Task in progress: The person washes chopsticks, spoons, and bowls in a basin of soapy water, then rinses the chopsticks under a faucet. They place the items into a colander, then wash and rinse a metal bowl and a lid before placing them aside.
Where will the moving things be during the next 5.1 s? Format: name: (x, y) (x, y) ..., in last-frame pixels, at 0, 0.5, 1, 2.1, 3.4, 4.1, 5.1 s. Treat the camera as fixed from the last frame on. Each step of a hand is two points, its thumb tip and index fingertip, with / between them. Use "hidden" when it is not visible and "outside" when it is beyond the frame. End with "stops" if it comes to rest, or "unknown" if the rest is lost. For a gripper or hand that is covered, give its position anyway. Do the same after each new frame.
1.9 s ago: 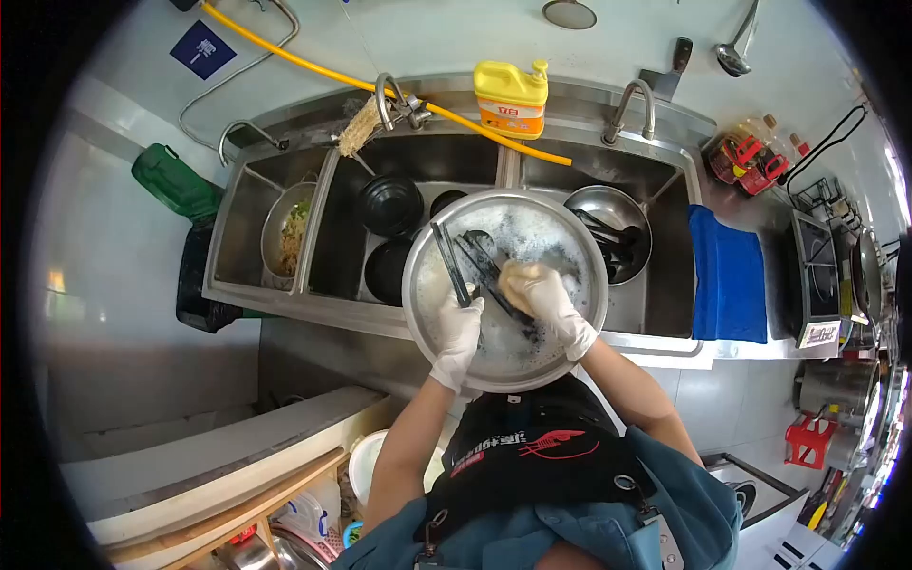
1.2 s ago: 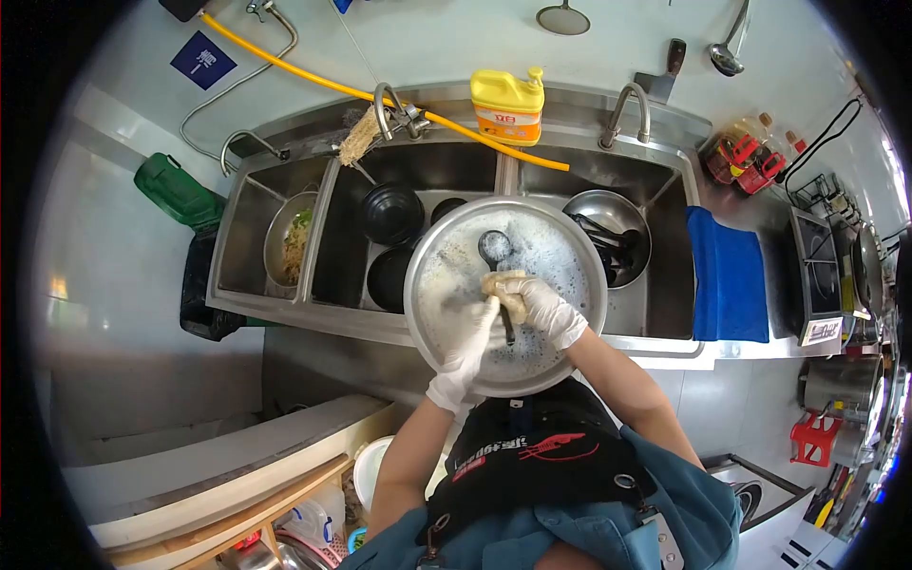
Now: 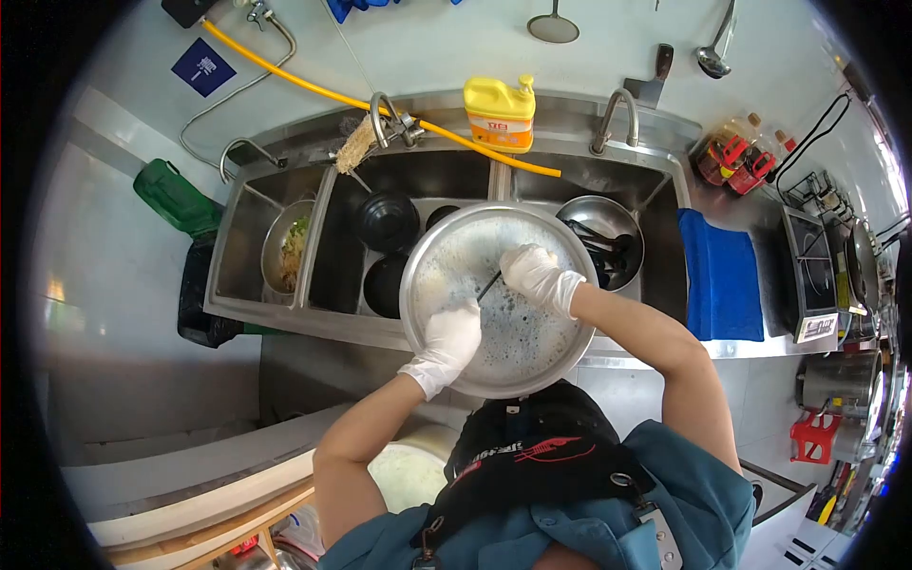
black plastic spoon: (493, 282) (512, 274) (518, 281) (495, 284) (632, 250) hidden hidden
beige scouring cloth: (513, 266) (513, 278) (519, 289) (529, 234) (644, 258) (603, 234) (528, 291)
left hand: (470, 314)/(467, 314) (515, 314)/(514, 326) (470, 288)/(477, 299) (512, 288)/(509, 273) (494, 268)/(473, 254) (497, 283)/(495, 292) (486, 278)/(492, 280)
right hand: (521, 276)/(522, 268) (505, 269)/(497, 266) (506, 282)/(495, 280) (499, 251)/(504, 244) (621, 263)/(623, 266) (570, 266)/(566, 266) (527, 300)/(537, 271)

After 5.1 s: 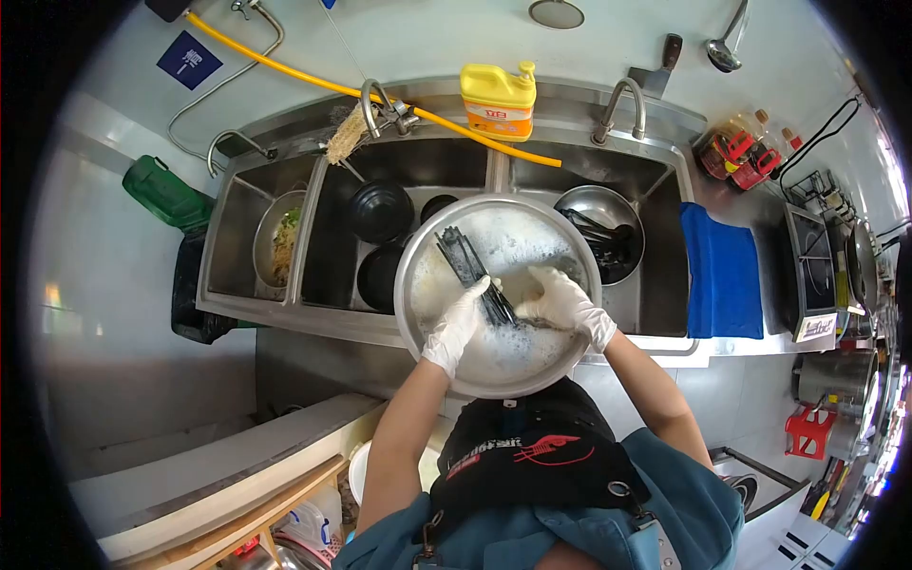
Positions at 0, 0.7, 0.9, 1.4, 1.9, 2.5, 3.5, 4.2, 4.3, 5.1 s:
bundle of black chopsticks: (475, 276) (471, 280) (479, 288) (474, 284) (492, 263) (468, 290) (457, 270) hidden hidden (458, 259)
beige scouring cloth: (533, 306) (523, 272) stops
left hand: (483, 275)/(490, 276) (434, 232)/(462, 221) (435, 236)/(464, 226) (446, 234)/(455, 229) (439, 230)/(467, 217) (426, 249)/(437, 239) (448, 266)/(449, 262) (423, 269)/(425, 274) (415, 259)/(431, 266) (400, 241)/(429, 227)
right hand: (526, 299)/(536, 268) (448, 222)/(462, 209) (455, 218)/(460, 210) (458, 228)/(449, 238) (443, 229)/(468, 211) (447, 252)/(451, 242) (560, 245)/(570, 245) (461, 241)/(468, 235) (455, 241)/(464, 242) (400, 269)/(417, 233)

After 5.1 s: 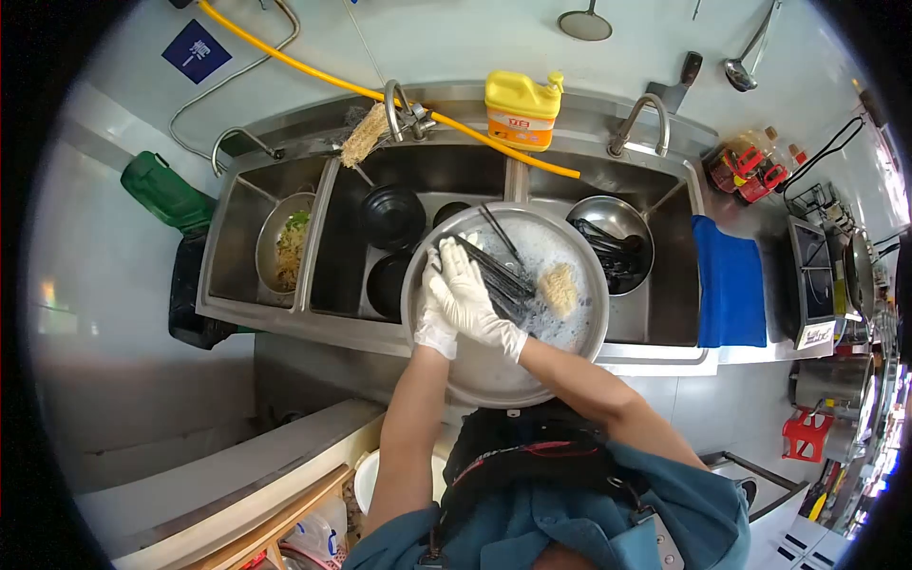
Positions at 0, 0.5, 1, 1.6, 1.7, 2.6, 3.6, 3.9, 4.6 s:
bundle of black chopsticks: (487, 271) (472, 265) (514, 230) (512, 243) (506, 245) (498, 323) (516, 309) (525, 296) (482, 304)
beige scouring cloth: (559, 289) (559, 289) (559, 289) (559, 289) (559, 289) (502, 298) (512, 306) (527, 237) (526, 286)
left hand: (427, 251)/(457, 238) (447, 250)/(461, 253) (525, 315)/(489, 277) (506, 311)/(492, 300) (497, 312)/(485, 301) (504, 356)/(509, 358) (512, 349)/(524, 346) (531, 361)/(531, 356) (510, 303)/(505, 300)
right hand: (429, 281)/(445, 243) (484, 296)/(503, 262) (493, 224)/(490, 227) (489, 234)/(489, 246) (487, 242)/(480, 245) (494, 315)/(482, 297) (511, 290)/(502, 289) (528, 232)/(525, 221) (521, 291)/(519, 271)

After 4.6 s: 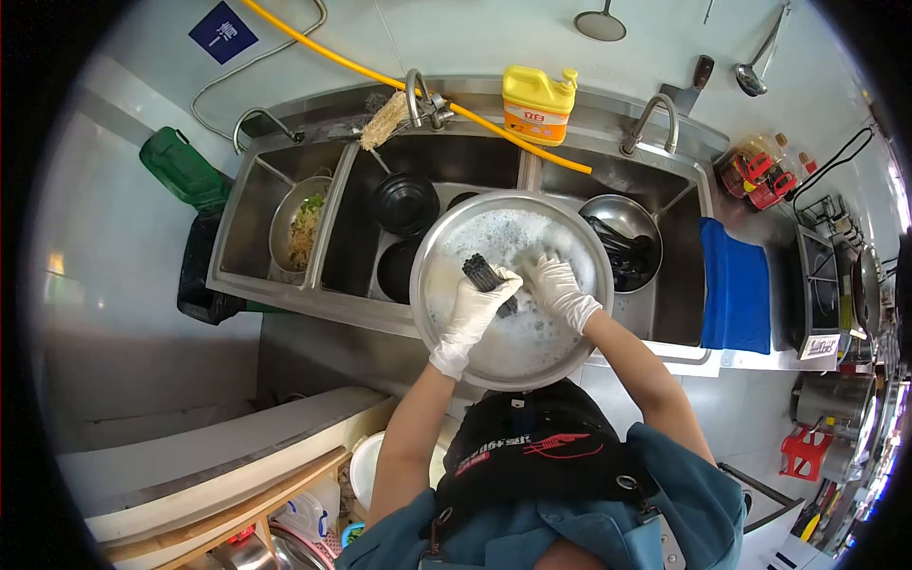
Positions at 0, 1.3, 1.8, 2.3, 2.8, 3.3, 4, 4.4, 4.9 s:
bundle of black chopsticks: (489, 282) (504, 273) (486, 285) (496, 309) (503, 304) (505, 312) (480, 297) (496, 290) (492, 297)
beige scouring cloth: (533, 271) (537, 216) (513, 263) (521, 254) (486, 290) (493, 281) (545, 266) (498, 277) (524, 262)
left hand: (516, 282)/(511, 280) (526, 269)/(525, 267) (509, 304)/(497, 260) (497, 333)/(507, 333) (504, 341)/(511, 338) (510, 363)/(515, 354) (426, 344)/(440, 310) (437, 320)/(442, 299) (442, 321)/(445, 303)
right hand: (528, 276)/(527, 258) (548, 197)/(532, 190) (504, 284)/(503, 268) (524, 287)/(512, 248) (496, 320)/(483, 299) (496, 298)/(483, 278) (549, 259)/(540, 253) (486, 295)/(483, 282) (514, 268)/(514, 269)

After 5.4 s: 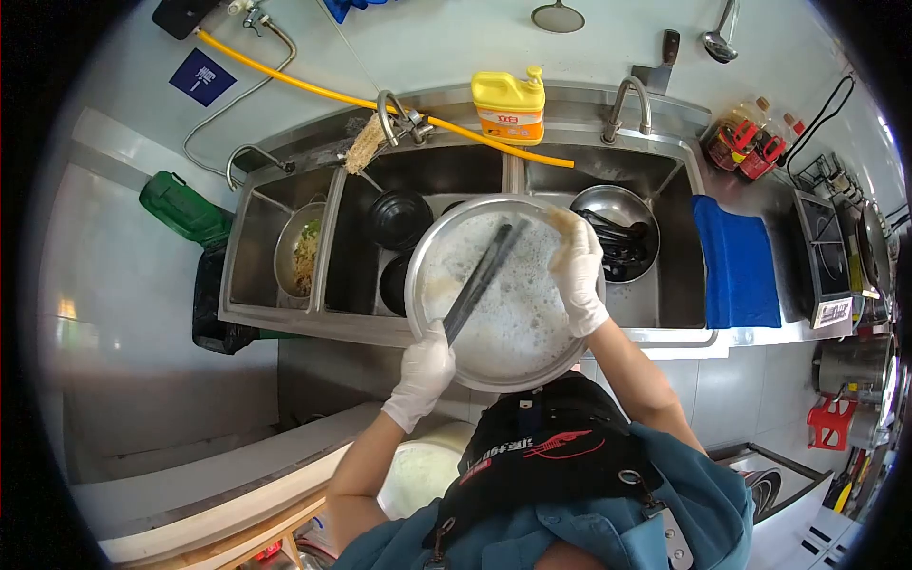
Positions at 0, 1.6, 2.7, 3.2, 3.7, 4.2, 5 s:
bundle of black chopsticks: (477, 285) (481, 288) (499, 284) (496, 284) (477, 285) (446, 245) (608, 239)
beige scouring cloth: (563, 228) (526, 246) (498, 238) (492, 240) (530, 243) (554, 277) (554, 277)
left hand: (443, 345)/(438, 327) (502, 297)/(494, 290) (516, 298)/(504, 279) (515, 296)/(504, 277) (494, 288)/(494, 288) (474, 239)/(472, 238) (478, 272)/(475, 265)
right hand: (573, 223)/(556, 216) (509, 268)/(522, 226) (485, 235)/(474, 236) (480, 235)/(471, 245) (516, 238)/(514, 235) (486, 291)/(492, 266) (638, 259)/(637, 260)

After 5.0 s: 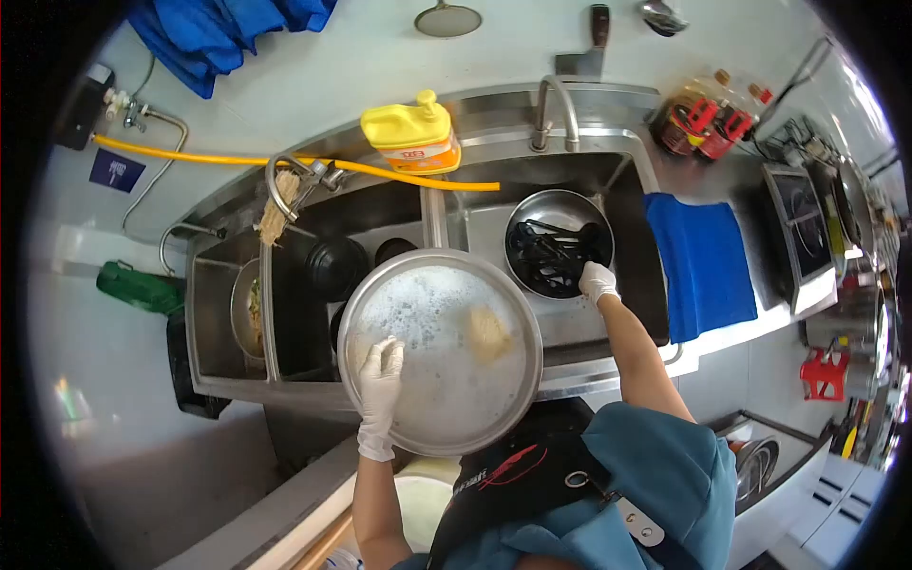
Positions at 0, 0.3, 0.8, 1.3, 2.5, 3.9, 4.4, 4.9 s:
large round metal basin: (440, 352) (440, 352) (437, 349) (440, 349) (263, 372) (267, 351) stops
gooseneck faucet with lever handle: (551, 113) (551, 113) (551, 113) (551, 113) (551, 113) (550, 126) (530, 132) (533, 135)
left hand: (399, 351)/(395, 342) (412, 350)/(409, 342) (363, 376)/(360, 370) (348, 392)/(355, 398) (222, 401)/(230, 406) (522, 212)/(519, 231) (554, 176)/(550, 197) (537, 197)/(549, 197)
right hand: (587, 277)/(587, 276) (577, 263)/(576, 261) (536, 262)/(540, 258) (487, 286)/(491, 289) (267, 322)/(269, 324) (554, 120)/(546, 105) (559, 124)/(557, 121) (552, 211)/(550, 202)

